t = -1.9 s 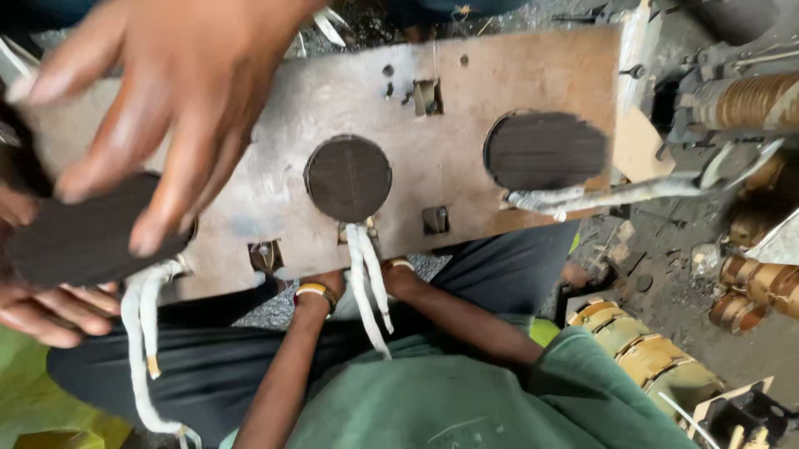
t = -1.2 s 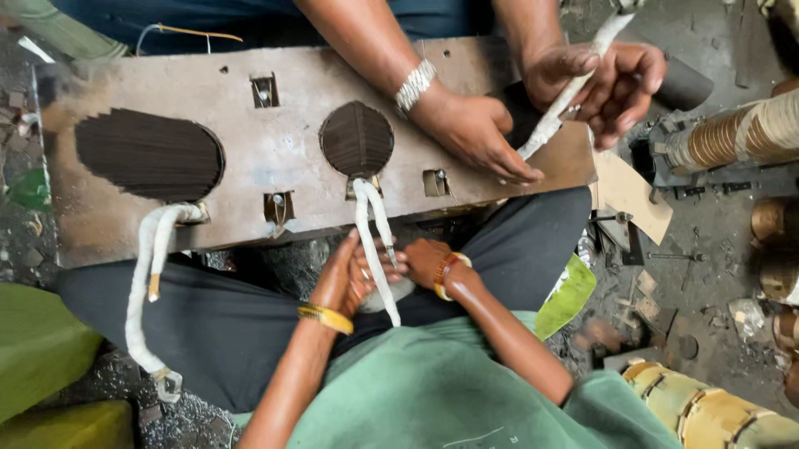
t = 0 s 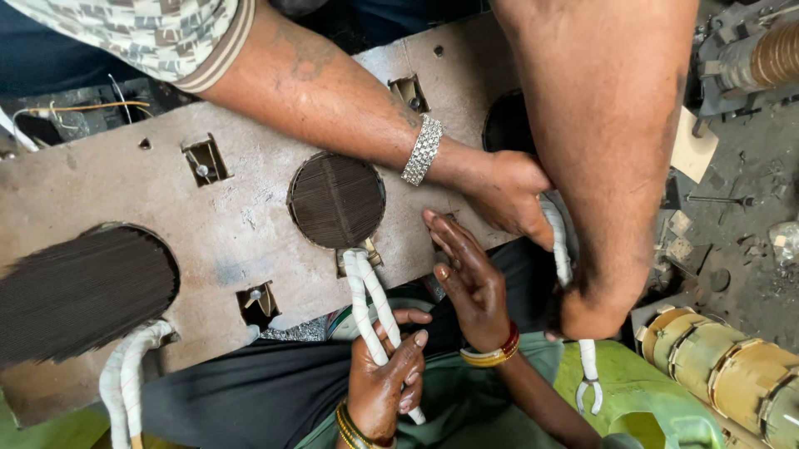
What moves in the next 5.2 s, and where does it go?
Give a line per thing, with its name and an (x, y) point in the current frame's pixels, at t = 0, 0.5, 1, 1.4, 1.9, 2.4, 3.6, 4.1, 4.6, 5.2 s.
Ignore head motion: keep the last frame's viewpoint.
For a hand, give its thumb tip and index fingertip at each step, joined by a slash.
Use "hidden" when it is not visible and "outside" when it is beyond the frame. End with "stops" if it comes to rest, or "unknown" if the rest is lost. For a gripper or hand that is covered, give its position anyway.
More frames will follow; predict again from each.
pair of white wrapped leads: (376, 324) (382, 310) (381, 311) (381, 315) (383, 320) (368, 312) (381, 305) (376, 304) (379, 307) (372, 311)
left hand: (422, 335)/(426, 320) (424, 328)/(429, 303) (422, 331)/(425, 310) (424, 336)/(428, 316) (427, 339)/(430, 319) (420, 329)/(423, 309) (420, 323)/(426, 308) (418, 319)/(422, 304) (416, 323)/(422, 306) (410, 329)/(418, 311)
right hand: (434, 264)/(435, 218) (425, 275)/(431, 219) (403, 252)/(391, 222) (398, 226)/(426, 157) (401, 225)/(407, 190) (319, 445)/(275, 394) (435, 272)/(437, 222) (381, 180)/(386, 130) (328, 176)/(347, 126) (335, 171)/(359, 113)

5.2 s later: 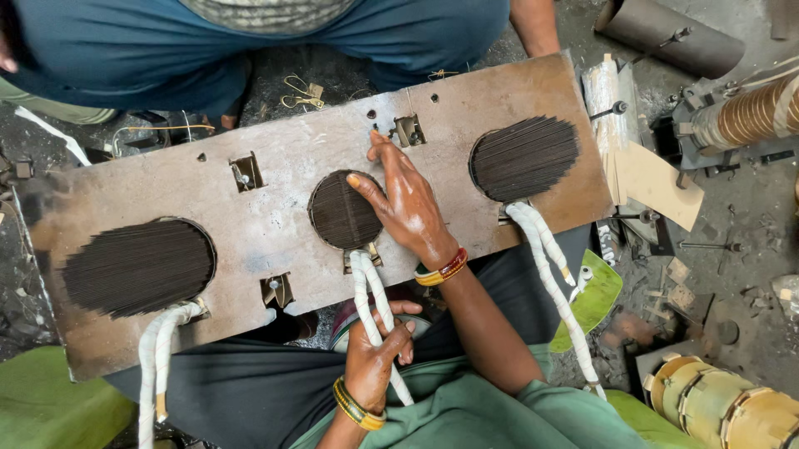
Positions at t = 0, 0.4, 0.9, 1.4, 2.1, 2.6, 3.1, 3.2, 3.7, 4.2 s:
pair of white wrapped leads: (376, 317) (372, 318) (367, 318) (356, 324) (348, 320) (374, 315) (381, 301) (379, 297) (385, 297) (416, 319)
left hand: (409, 328)/(417, 312) (407, 328)/(415, 313) (405, 326)/(411, 314) (392, 330)/(397, 315) (378, 324)/(385, 315) (376, 283)/(389, 294) (383, 271)/(395, 294) (385, 278)/(395, 303) (397, 300)/(410, 309) (434, 312)/(437, 332)
right hand: (353, 181)/(375, 140) (357, 184)/(383, 154) (329, 182)/(354, 146) (348, 200)/(379, 168) (352, 219)/(376, 177) (405, 356)/(399, 375) (405, 363)/(406, 384) (403, 363)/(404, 379) (401, 346)/(401, 320) (359, 355)/(365, 323)

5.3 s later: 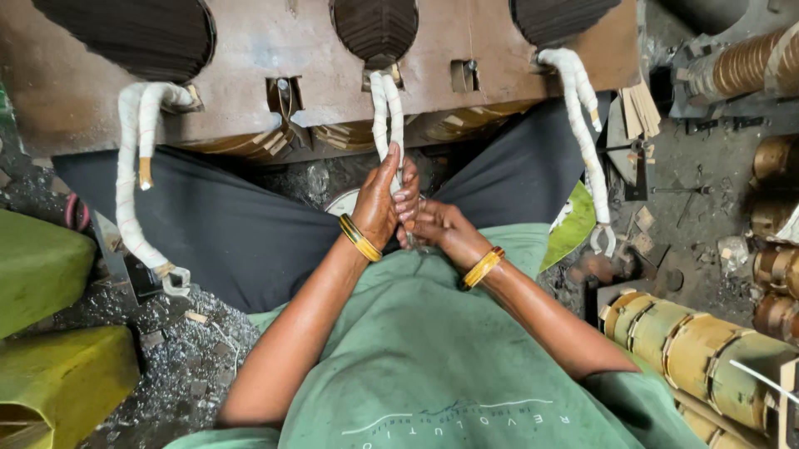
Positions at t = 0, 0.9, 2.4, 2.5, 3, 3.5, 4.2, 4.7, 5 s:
pair of white wrapped leads: (392, 150) (391, 155) (381, 192) (380, 183) (369, 158) (386, 125) stops
pair of white wrapped leads with ring lug: (584, 131) (584, 131) (584, 131) (584, 131) (584, 131) (576, 150) (501, 127) (522, 135) (541, 133)
left hand: (393, 146)/(405, 180) (399, 147)/(400, 187) (399, 209)/(397, 235) (399, 199)/(396, 229) (383, 176)/(396, 198) (601, 94)/(611, 81) (542, 183)/(543, 164) (588, 142)/(599, 131) (400, 29)/outside
right hand: (412, 224)/(406, 222) (407, 266)/(404, 240) (424, 234)/(414, 209) (421, 231)/(414, 205) (512, 163)/(524, 131) (546, 112)/(530, 128) (486, 199)/(500, 175) (506, 169)/(518, 149) (538, 122)/(528, 141)

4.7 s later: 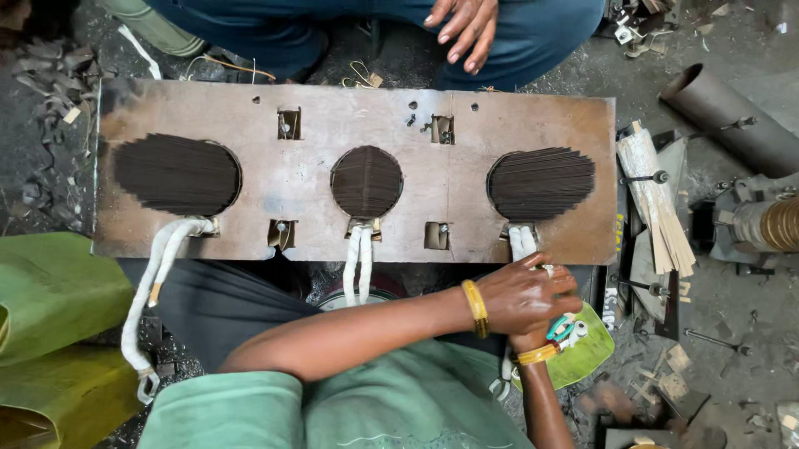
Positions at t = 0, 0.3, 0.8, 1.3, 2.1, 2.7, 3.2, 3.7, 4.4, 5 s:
pair of white wrapped leads with ring lug: (524, 268) (527, 285) (522, 285) (520, 285) (519, 284) (521, 280) (528, 285) (540, 286) (467, 280) (467, 280)
pair of white wrapped leads with ring lug: (145, 293) (145, 293) (145, 293) (145, 293) (145, 293) (145, 293) (145, 293) (145, 293) (189, 291) (189, 287)
left hand: (559, 315)/(572, 307) (390, 199)/(420, 171) (412, 155)/(428, 116) (424, 160)/(434, 116) (414, 153)/(417, 116) (380, 146)/(383, 113) (382, 59)/(396, 71) unknown
right hand: (507, 295)/(522, 278) (529, 271)/(520, 285) (520, 271)/(508, 279) (518, 273)/(507, 280) (517, 271)/(505, 275) (518, 269)/(508, 275) (529, 268)/(518, 278) (543, 274)/(531, 283) (287, 240)/(281, 232) (308, 291)/(292, 269)

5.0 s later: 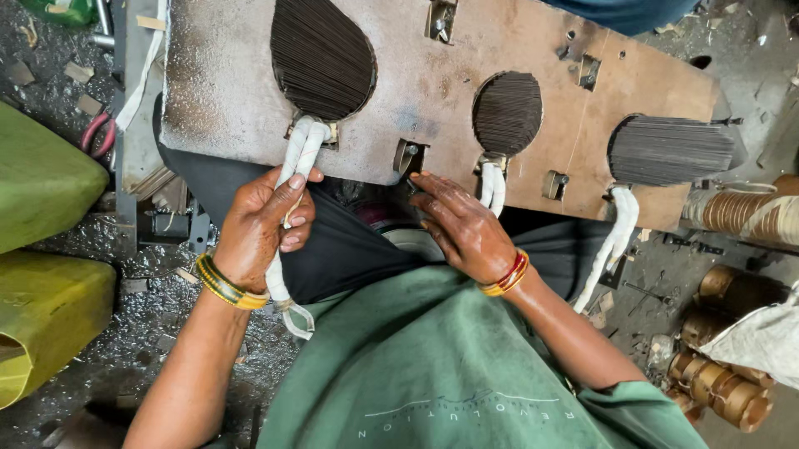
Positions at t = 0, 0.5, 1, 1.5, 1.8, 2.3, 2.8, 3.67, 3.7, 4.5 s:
stack of notched steel lamination plates: (150, 106) (150, 106) (150, 106) (150, 106) (150, 106) (130, 85) (155, 84) (143, 75) stops
pair of white wrapped leads with ring lug: (287, 200) (281, 237) (299, 236) (266, 210) stops
left hand: (301, 179)/(322, 181) (307, 194)/(303, 218) (332, 203)/(333, 217) (157, 183)/(190, 177) (126, 195)/(132, 199) (62, 163)/(92, 167) (80, 152)/(111, 168) (93, 162)/(125, 195) (91, 160)/(123, 189) (59, 153)/(96, 156)
right hand: (422, 222)/(412, 196) (230, 231)/(215, 199) (284, 255)/(244, 213) (340, 145)/(334, 121) (431, 127)/(416, 115) (449, 144)/(433, 136) (457, 151)/(436, 142) (455, 154)/(435, 144) (454, 155)/(434, 144) (446, 159)/(429, 146)

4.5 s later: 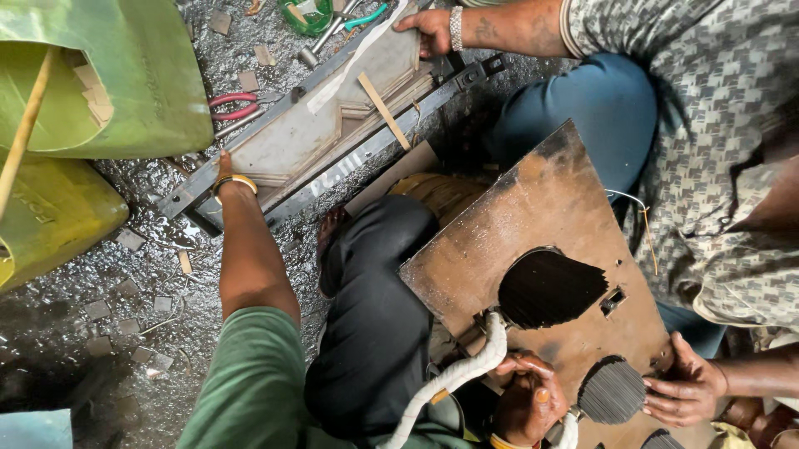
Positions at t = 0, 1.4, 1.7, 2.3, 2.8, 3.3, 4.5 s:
stack of notched steel lamination plates: (327, 115) (330, 109) (326, 108) (300, 91) (266, 82) (280, 153) (450, 371)
left hand: (208, 118)/(222, 128) (227, 138)/(228, 172) (224, 156)/(223, 187) (140, 169)/(154, 194) (18, 216)/(29, 213) (5, 344)/(19, 300) (467, 353)/(455, 301)
right hand: (544, 393)/(523, 358) (532, 373)/(512, 342) (534, 368)/(511, 335) (489, 22)/(459, 24) (523, 6)/outside (555, 111)/(493, 71) outside

